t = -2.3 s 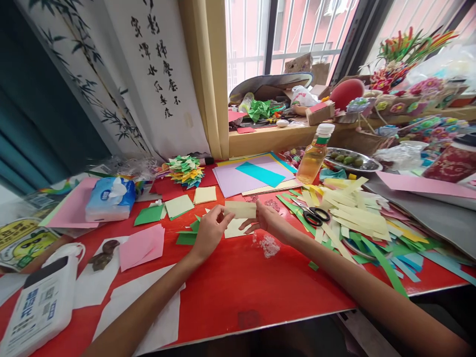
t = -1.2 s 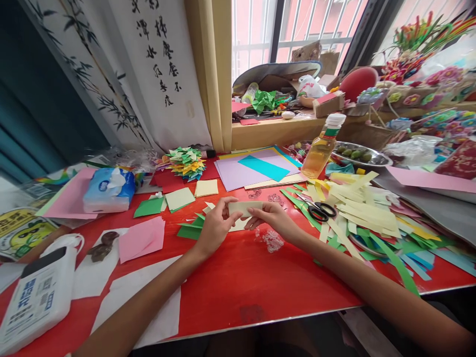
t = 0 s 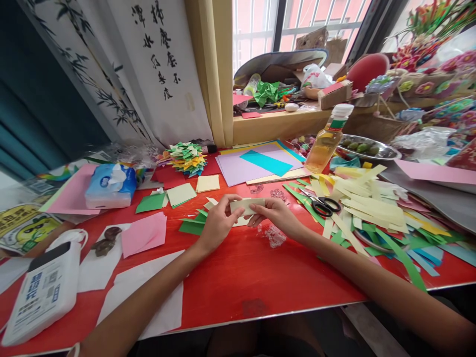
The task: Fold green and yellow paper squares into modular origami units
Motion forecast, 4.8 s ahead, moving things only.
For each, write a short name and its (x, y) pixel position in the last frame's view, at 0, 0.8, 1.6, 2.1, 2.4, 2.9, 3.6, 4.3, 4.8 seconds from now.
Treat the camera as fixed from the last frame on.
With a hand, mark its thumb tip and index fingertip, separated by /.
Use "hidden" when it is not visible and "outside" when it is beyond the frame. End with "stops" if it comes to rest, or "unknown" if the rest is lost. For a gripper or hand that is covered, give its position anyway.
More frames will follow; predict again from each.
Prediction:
pale yellow paper square: (247, 206) (247, 228) (253, 232) (214, 194) (210, 197) stops
pale yellow paper square: (242, 221) (242, 221) (242, 221) (242, 221) (242, 221) (247, 206) (252, 204) (250, 195) (252, 198)
left hand: (244, 209)/(242, 202) (245, 211)/(244, 217) (246, 211)/(246, 217) (204, 180)/(206, 184) (200, 184)/(201, 182) (222, 193)/(225, 189) (233, 210)/(244, 207) (238, 201)/(234, 204) (246, 207)/(238, 190)
right hand: (252, 205)/(245, 213) (248, 215)/(250, 221) (247, 217)/(252, 225) (248, 216)/(246, 223) (246, 227)/(240, 205) (260, 212)/(258, 215) (262, 193)/(251, 197) (258, 207)/(247, 192) (259, 200)/(251, 202)

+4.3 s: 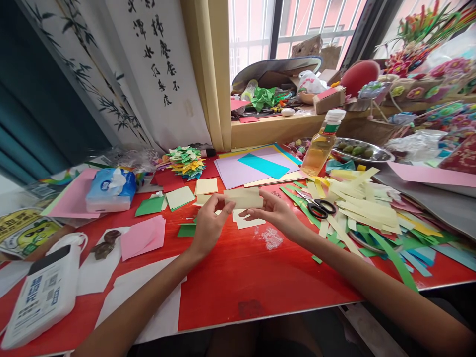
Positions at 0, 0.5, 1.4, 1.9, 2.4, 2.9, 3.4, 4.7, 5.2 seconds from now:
pale yellow paper square: (243, 198) (245, 201) (246, 204) (244, 207) (249, 224) (246, 239) (209, 194) (203, 201) (203, 201)
pale yellow paper square: (249, 220) (249, 220) (249, 220) (249, 220) (249, 220) (249, 220) (249, 220) (244, 214) (245, 211)
left hand: (234, 204)/(231, 207) (242, 209)/(234, 194) (242, 211)/(236, 199) (241, 209)/(240, 202) (241, 212)/(239, 217) (246, 216)/(243, 221) (203, 183)/(203, 186) (204, 189)/(208, 182) (222, 201)/(224, 192)
right hand: (252, 210)/(243, 195) (254, 203)/(247, 205) (254, 203)/(247, 207) (250, 208)/(245, 213) (250, 207)/(250, 214) (244, 221)/(246, 228) (237, 234)/(238, 240) (245, 227)/(241, 207) (256, 213)/(251, 210)

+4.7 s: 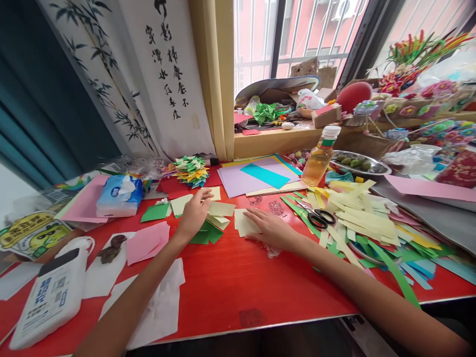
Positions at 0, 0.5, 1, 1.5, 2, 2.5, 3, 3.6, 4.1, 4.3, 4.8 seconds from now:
pale yellow paper square: (246, 222) (247, 219) (244, 212) (242, 209) (246, 212) (247, 215) (247, 215) (247, 218) (247, 218) (247, 218) (246, 225)
left hand: (209, 197)/(212, 190) (225, 209)/(228, 201) (228, 222)/(236, 219) (234, 213)/(233, 216) (240, 218)/(235, 205) (241, 219)/(236, 206) (242, 219)/(237, 207) (239, 217)/(237, 210) (239, 216)/(238, 213) (239, 216)/(238, 212) (241, 221)/(239, 229)
right hand: (247, 235)/(243, 215) (258, 221)/(253, 218) (257, 216)/(244, 202) (260, 205)/(248, 199) (253, 215)/(247, 212) (253, 216)/(247, 216) (253, 215)/(248, 216) (253, 216)/(248, 218) stops

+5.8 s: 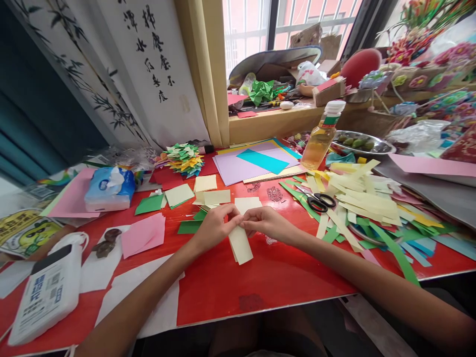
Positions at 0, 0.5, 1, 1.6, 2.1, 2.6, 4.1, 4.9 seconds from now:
pale yellow paper square: (239, 243) (188, 186) (197, 216) stops
left hand: (242, 215)/(239, 223) (178, 175)/(182, 182) (183, 177)/(190, 181) (236, 209)/(236, 196) (231, 202)/(231, 203) (226, 202)/(236, 194) (248, 232)/(265, 223) (253, 240)/(267, 229)
right hand: (240, 221)/(242, 227) (242, 223)/(242, 227) (250, 222)/(244, 203) (247, 216)/(241, 198) (249, 207)/(246, 183) (256, 193)/(251, 199) (261, 189)/(238, 200) (251, 203)/(238, 210)

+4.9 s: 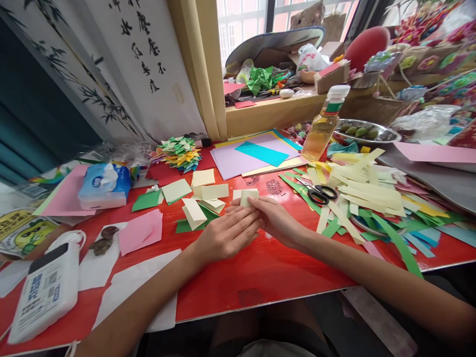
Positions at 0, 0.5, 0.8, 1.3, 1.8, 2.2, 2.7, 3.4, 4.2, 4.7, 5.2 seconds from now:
pale yellow paper square: (249, 198) (247, 225) (240, 221) (235, 214) (242, 226) (248, 233) (249, 213) (249, 197) (269, 182) stops
pale yellow paper square: (237, 195) (237, 195) (237, 195) (237, 195) (237, 195) (237, 195) (237, 195) (237, 195) (248, 211) (241, 209) (245, 203)
left hand: (251, 235)/(265, 224) (240, 205)/(242, 203) (235, 201)/(235, 204) (232, 199)/(230, 199) (240, 206)/(236, 199) (247, 217)/(246, 201) (242, 209)/(239, 203) (232, 211)/(246, 211) (249, 224)/(247, 208) (249, 226)/(250, 214) (241, 219)/(250, 213)
right hand: (249, 197)/(236, 204) (243, 207)/(227, 215) (240, 212)/(227, 223) (237, 222)/(231, 231) (244, 205)/(244, 216) (243, 211)/(245, 214) (254, 194)/(257, 198) (256, 185)/(255, 195) (257, 193)/(253, 191) (254, 203)/(253, 186) (252, 199)/(246, 197)

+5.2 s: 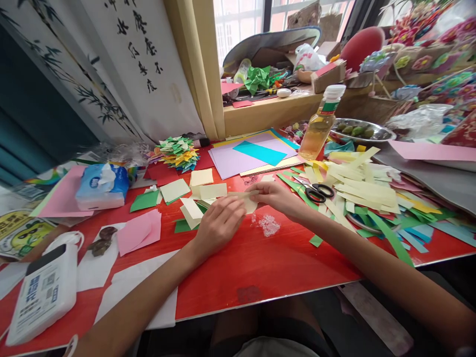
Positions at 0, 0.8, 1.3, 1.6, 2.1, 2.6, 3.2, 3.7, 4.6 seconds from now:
pale yellow paper square: (242, 201) (240, 197) (237, 196) (237, 196) (237, 198) (239, 200) (243, 212) (244, 213) (240, 211)
left hand: (240, 218)/(248, 212) (244, 212)/(234, 193) (234, 203)/(228, 191) (233, 202)/(229, 191) (232, 202)/(227, 192) (232, 211)/(235, 205) (236, 204)/(238, 195) (236, 203)/(237, 196) (230, 201)/(229, 195)
right hand: (250, 198)/(244, 196) (250, 189)/(245, 195) (247, 193)/(242, 196) (246, 194)/(243, 197) (245, 196)/(243, 200) (246, 193)/(241, 203) (241, 202)/(234, 206) (240, 203)/(235, 209) (239, 216)/(242, 221)

